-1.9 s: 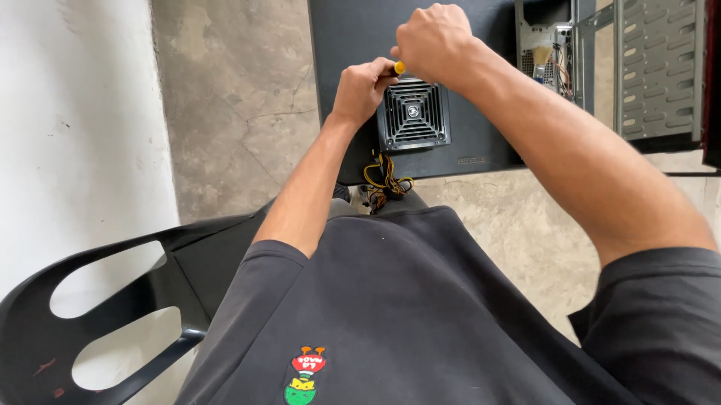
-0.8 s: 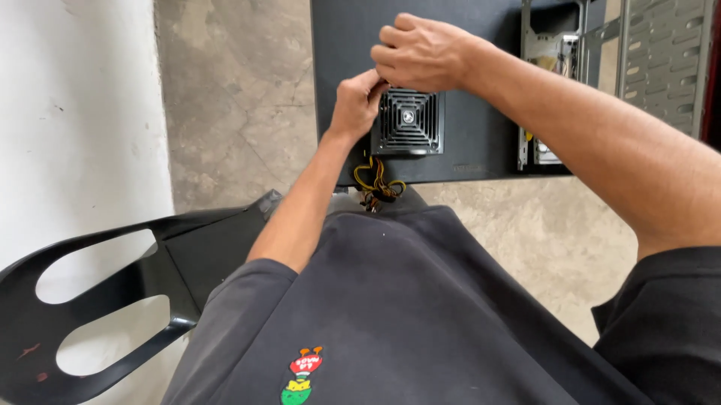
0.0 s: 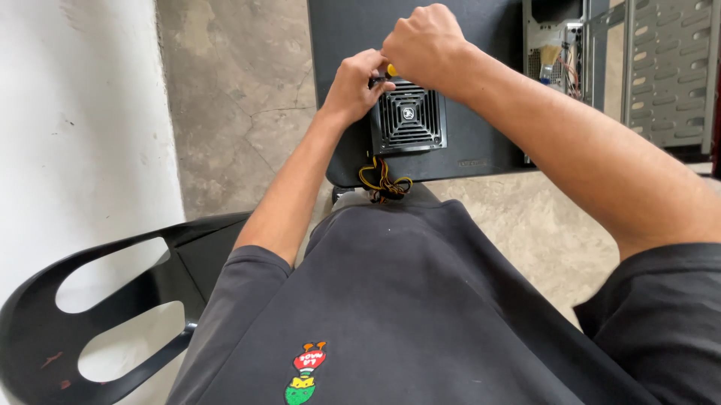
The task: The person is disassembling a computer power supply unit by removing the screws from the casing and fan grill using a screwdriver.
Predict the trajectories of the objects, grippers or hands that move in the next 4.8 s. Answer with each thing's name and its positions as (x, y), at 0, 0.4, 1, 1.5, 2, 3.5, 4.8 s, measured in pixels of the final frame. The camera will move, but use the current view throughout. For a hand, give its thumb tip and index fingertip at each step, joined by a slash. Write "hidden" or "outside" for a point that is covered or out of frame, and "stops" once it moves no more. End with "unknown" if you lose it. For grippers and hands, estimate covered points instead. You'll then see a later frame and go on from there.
yellow-handled screwdriver: (391, 70) (387, 64) (402, 56) (482, 126) (494, 148) (470, 58) (470, 65)
small black screw: hidden hidden (376, 84) hidden hidden outside outside
left hand: (391, 85)/(387, 73) (391, 85)/(389, 58) (376, 81)/(376, 79) outside outside (423, 81)/(443, 57) outside
right hand: (405, 54)/(411, 65) (390, 48)/(405, 45) (414, 53)/(408, 44) (496, 130)/(492, 127) (509, 154)/(504, 150) (481, 46)/(486, 53) (481, 64)/(482, 64)

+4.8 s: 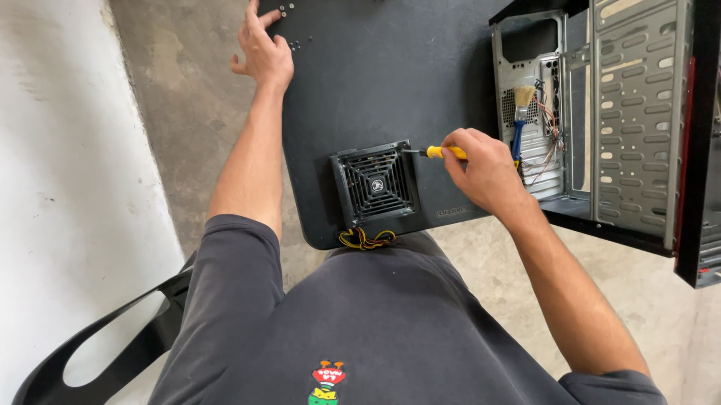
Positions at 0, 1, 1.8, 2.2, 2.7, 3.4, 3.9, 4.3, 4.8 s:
yellow-handled screwdriver: (435, 152) (424, 146) (389, 158) (393, 157) (413, 139) (414, 159) (413, 150) (415, 152) (412, 144)
left hand: (270, 46)/(255, 2) (401, 146)/(419, 148) (393, 148)/(384, 158) (416, 156)/(406, 149) (411, 156)/(409, 148) (400, 161)/(404, 151) (399, 159)/(401, 150) (399, 162)/(398, 151) (411, 158)/(405, 146)
right hand: (446, 151)/(447, 150) (432, 140)/(436, 141) (401, 156)/(406, 160) (405, 154)/(402, 153) (399, 150)/(427, 120) (421, 150)/(387, 134) (424, 139)/(402, 127) (399, 158)/(413, 134) (415, 141)/(420, 132)

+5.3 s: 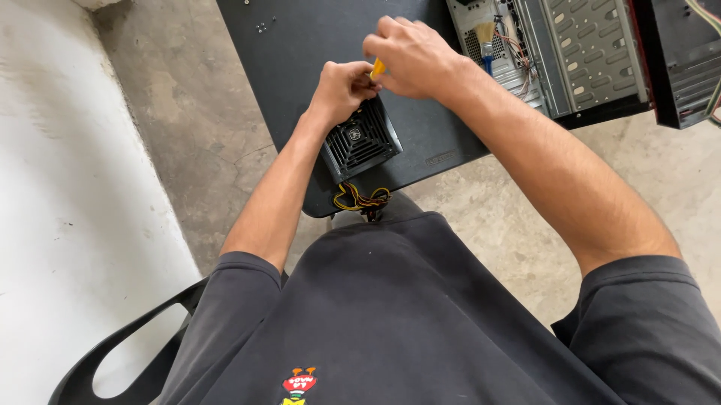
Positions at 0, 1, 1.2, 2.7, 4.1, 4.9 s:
yellow-handled screwdriver: (375, 72) (413, 77) (406, 76) (434, 99) (437, 101) (433, 76)
small black screw: hidden (364, 94) (364, 94) (365, 87) (280, 16) (274, 19)
left hand: (375, 92)/(381, 79) (366, 104)/(364, 86) (382, 116)/(362, 83) (362, 86)/(355, 87) (282, 20)/(277, 8) (324, 118)/(309, 109)
right hand: (378, 76)/(375, 53) (425, 77)/(419, 69) (418, 73)/(413, 68) (445, 104)/(443, 92) (447, 105)/(445, 98) (459, 60)/(452, 62)

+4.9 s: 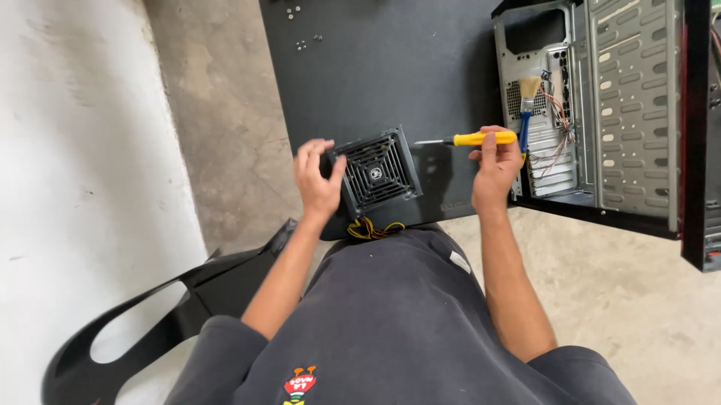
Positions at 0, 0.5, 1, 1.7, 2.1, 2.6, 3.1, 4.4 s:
yellow-handled screwdriver: (462, 139) (477, 176) (471, 167) (366, 204) (356, 200) (353, 196) (362, 189) hidden
left hand: (344, 157)/(331, 146) (326, 72)/(324, 49) (327, 74)/(320, 39) (363, 219)/(343, 158) (357, 211)/(362, 173) (358, 200)/(357, 198) (353, 196)/(355, 193) (356, 206)/(352, 204)
right hand: (492, 131)/(484, 130) (504, 164)/(495, 164) (494, 155)/(486, 154) (363, 203)/(365, 192) (354, 194)/(355, 188) (349, 204)/(348, 192) (360, 182)/(389, 181) (333, 188)/(363, 174)

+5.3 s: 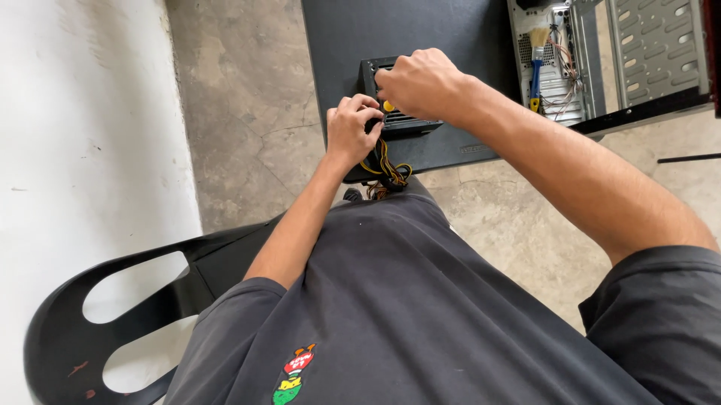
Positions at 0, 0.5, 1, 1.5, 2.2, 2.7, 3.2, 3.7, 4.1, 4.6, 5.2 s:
yellow-handled screwdriver: (389, 106) (395, 109) hidden hidden (420, 111) (455, 119) (458, 134) (460, 138) (461, 140) (470, 147) (475, 152)
right hand: (379, 93)/(397, 88) (387, 102)/(401, 92) (368, 107)/(384, 78) (370, 118)/(381, 82) (434, 111)/(431, 105) (462, 130)/(464, 120) (465, 145)/(468, 135) (466, 148)/(469, 139) (468, 151)/(470, 141) (476, 157)/(479, 149) (479, 162)/(483, 154)

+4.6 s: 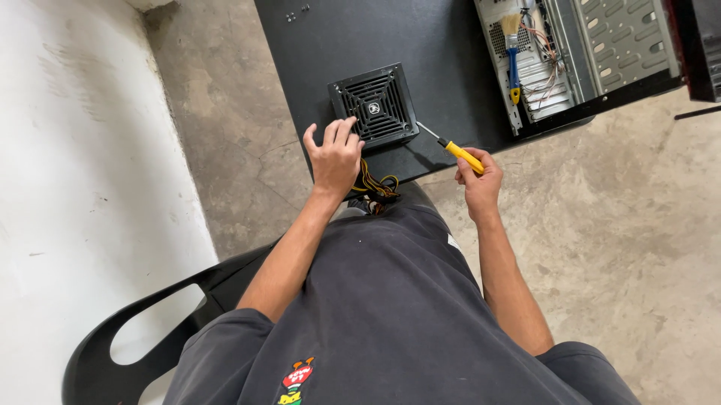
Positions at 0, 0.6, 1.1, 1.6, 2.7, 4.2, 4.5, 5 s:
yellow-handled screwdriver: (453, 149) (460, 152) (466, 156) (477, 149) (456, 121) (418, 111) (419, 117) (414, 122)
small black screw: hidden (357, 138) (302, 53) (304, 12) stops
left hand: (360, 138)/(353, 138) (357, 134)/(350, 138) (303, 56)/(289, 41) (303, 14)/outside (407, 86)/(413, 83) (416, 124)/(419, 124) (418, 126)/(420, 124) (416, 123)/(413, 127)
right hand: (461, 158)/(463, 148) (466, 161)/(469, 152) (472, 165)/(475, 157) (485, 158)/(485, 153) (468, 124)/(469, 118) (418, 112)/(424, 104) (419, 107)/(436, 108) (412, 108)/(427, 112)

